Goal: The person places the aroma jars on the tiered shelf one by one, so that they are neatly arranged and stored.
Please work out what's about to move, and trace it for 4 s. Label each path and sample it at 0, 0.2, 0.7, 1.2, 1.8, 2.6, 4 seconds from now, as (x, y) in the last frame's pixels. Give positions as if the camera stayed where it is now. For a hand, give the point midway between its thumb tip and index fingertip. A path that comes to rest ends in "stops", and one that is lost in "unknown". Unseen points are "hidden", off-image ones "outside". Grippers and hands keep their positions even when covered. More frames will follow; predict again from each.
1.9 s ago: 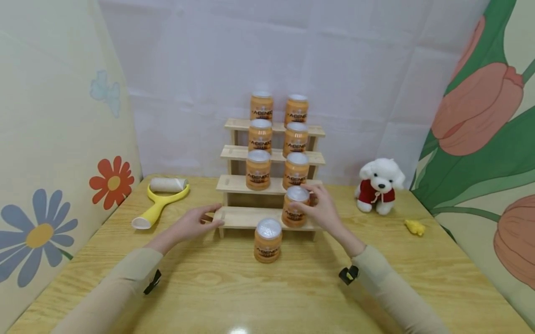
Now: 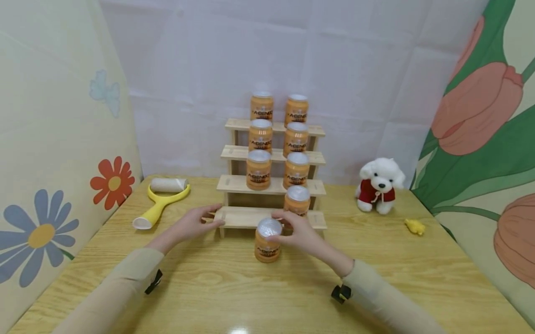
orange aroma jar with white lid: (268, 241) (268, 241) (263, 243) (259, 252) (257, 239) (256, 212) (257, 204)
right hand: (253, 225) (250, 227) (246, 231) (240, 237) (239, 224) (239, 198) (245, 192)

